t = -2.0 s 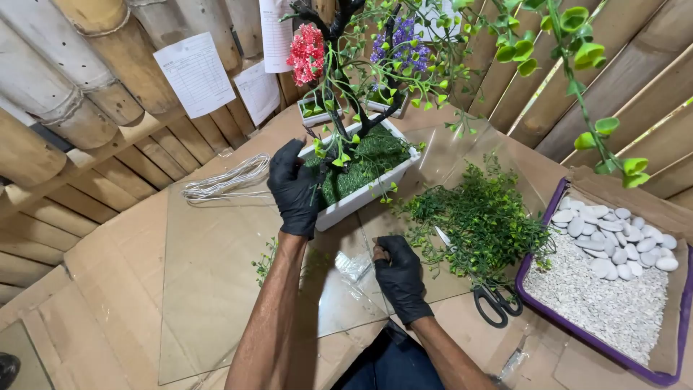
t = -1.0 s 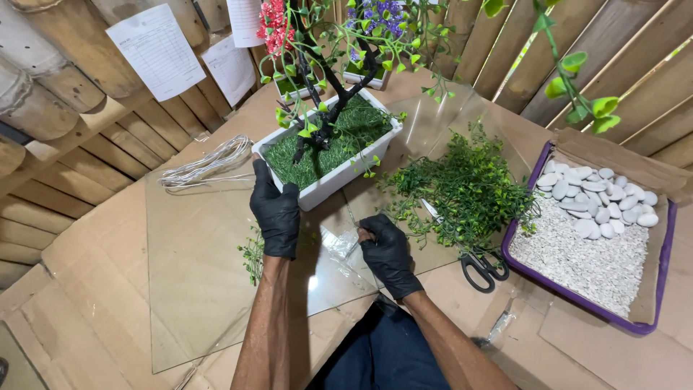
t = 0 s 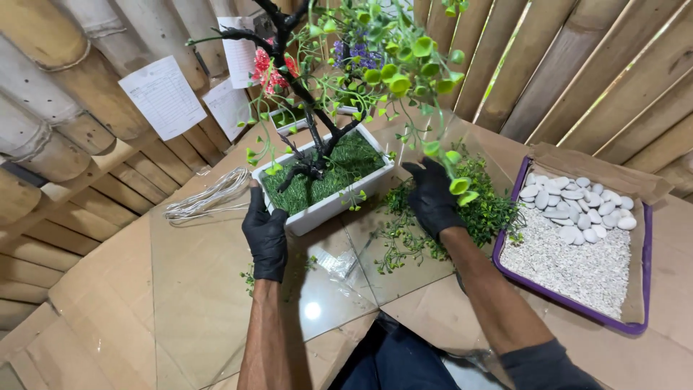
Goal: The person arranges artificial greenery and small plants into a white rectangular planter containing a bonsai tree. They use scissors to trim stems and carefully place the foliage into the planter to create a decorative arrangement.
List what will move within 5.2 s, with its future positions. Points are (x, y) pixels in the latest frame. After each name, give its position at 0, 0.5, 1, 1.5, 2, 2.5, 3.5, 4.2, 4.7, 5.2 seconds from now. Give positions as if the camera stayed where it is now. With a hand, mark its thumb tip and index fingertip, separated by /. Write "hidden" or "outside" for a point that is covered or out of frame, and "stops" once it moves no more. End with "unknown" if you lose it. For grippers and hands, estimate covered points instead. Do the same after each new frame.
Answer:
branching green foliage sprig: hidden hidden (404, 194) (357, 247) (324, 263) (346, 255) (348, 248) stops
left hand: (283, 213)/(252, 182) (282, 211)/(251, 184) (278, 205)/(251, 191) (352, 261)/(331, 244) (321, 275)/(297, 259) (332, 277)/(307, 260) (331, 271)/(319, 261) (349, 285)/(345, 272) (330, 278)/(334, 273) (341, 286)/(339, 277)
right hand: (414, 190)/(407, 162) (426, 174)/(417, 159) (406, 211)/(405, 207) (357, 265)/(354, 266) (381, 244)/(376, 259) (342, 274)/(338, 278) (372, 255)/(376, 247) (363, 293)/(359, 272) (346, 295)/(351, 279) (353, 283)/(350, 271)

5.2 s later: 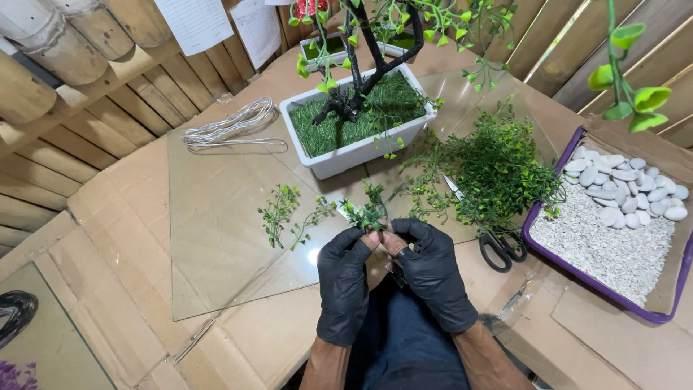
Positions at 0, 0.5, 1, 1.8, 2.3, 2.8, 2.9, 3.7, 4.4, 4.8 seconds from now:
small green leaf sprig: (356, 214) (294, 170) (280, 69) (309, 60) (339, 57) hidden hidden hidden hidden (342, 56)
left hand: (376, 237)/(374, 227) (309, 188)/(304, 179) (294, 85)/(291, 87) (310, 61)/(300, 62) (338, 71)/(329, 64) (341, 65)/(341, 54) (344, 63)/(343, 48) (337, 66)/(333, 42) stops
right hand: (387, 236)/(385, 224) (403, 214)/(404, 206) (405, 204)/(411, 192) (356, 78)/(357, 56) (338, 74)/(349, 54) (354, 65)/(365, 61) (359, 64)/(363, 53) (345, 71)/(359, 61) (349, 81)/(362, 62) (352, 70)/(364, 57)

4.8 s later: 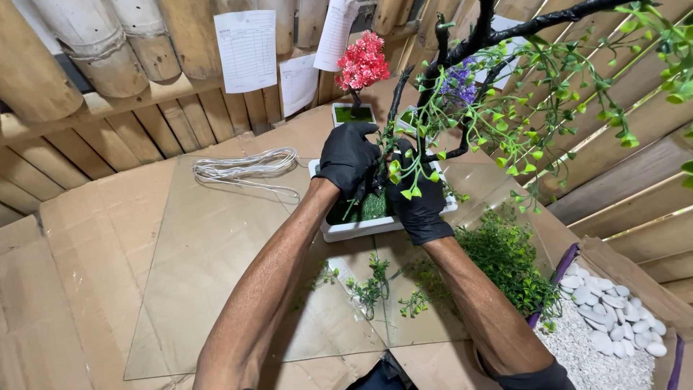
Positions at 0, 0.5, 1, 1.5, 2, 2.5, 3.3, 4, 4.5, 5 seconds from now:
right hand: (396, 158)/(410, 149) (391, 167)/(398, 156) (389, 169)/(395, 157) (389, 163)/(394, 154) (389, 162)/(399, 147) (384, 160)/(399, 147) (382, 166)/(393, 158) (387, 168)/(396, 170) (389, 161)/(403, 163) (382, 162)/(402, 155)

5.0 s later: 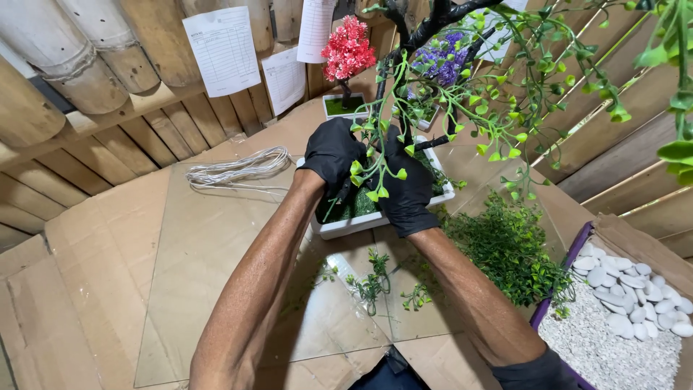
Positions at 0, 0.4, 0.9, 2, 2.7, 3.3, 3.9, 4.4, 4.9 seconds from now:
right hand: (368, 154)/(388, 145) (363, 158)/(385, 142) (362, 160)/(386, 135) (370, 150)/(391, 137) (378, 158)/(391, 131) (387, 162)/(387, 137) (382, 159)/(383, 140) (381, 149)/(392, 142) (383, 156)/(381, 143)

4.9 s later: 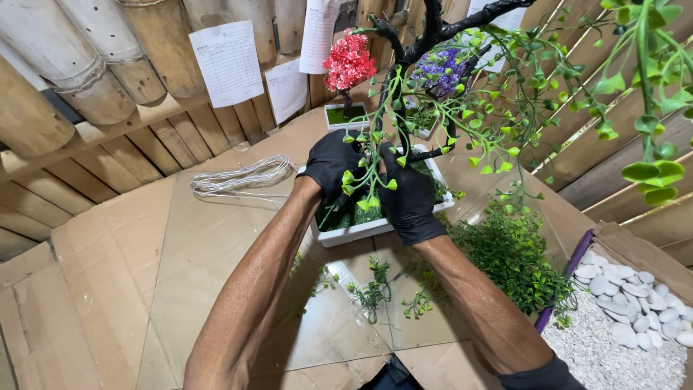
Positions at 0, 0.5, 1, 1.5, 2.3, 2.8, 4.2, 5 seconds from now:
branching green foliage sprig: (371, 290) (371, 290) (371, 290) (371, 290) (375, 279) (392, 286) (382, 276) (382, 276)
small green leaf sprig: hidden hidden hidden hidden hidden hidden (386, 217) (378, 179)
left hand: (377, 149)/(364, 142) (371, 155)/(365, 150) (334, 171)/(327, 139) (336, 274)/(332, 250) (370, 306)/(373, 277) (394, 318)/(399, 289) (371, 234)/(365, 214) (305, 151)/(304, 145)
right hand: (384, 164)/(382, 151) (404, 193)/(401, 174) (462, 301)/(462, 280) (457, 370)/(458, 345) (415, 359)/(424, 323) (417, 315)/(421, 283) (398, 224)/(394, 212) (380, 183)/(382, 177)

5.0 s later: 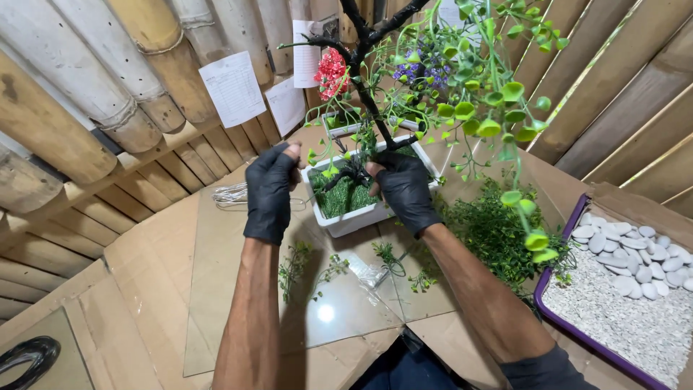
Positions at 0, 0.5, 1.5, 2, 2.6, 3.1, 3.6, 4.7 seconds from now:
small green leaf sprig: (363, 163) (356, 158) (360, 161) (359, 161) (355, 155) (352, 151) (352, 149) (354, 143)
left hand: (298, 145)/(297, 142) (353, 171)/(355, 157) (352, 164)/(350, 153) (355, 168)/(354, 152) (353, 165)/(349, 150) (349, 150)/(344, 144) (352, 156)/(347, 145) (354, 156)/(349, 143)
right hand: (364, 165)/(367, 161) (360, 155)/(363, 151) (369, 159)/(367, 155) (366, 160)/(364, 154) (366, 161)/(363, 152) (365, 165)/(367, 158) (364, 164)/(368, 158) (351, 156)/(356, 150)

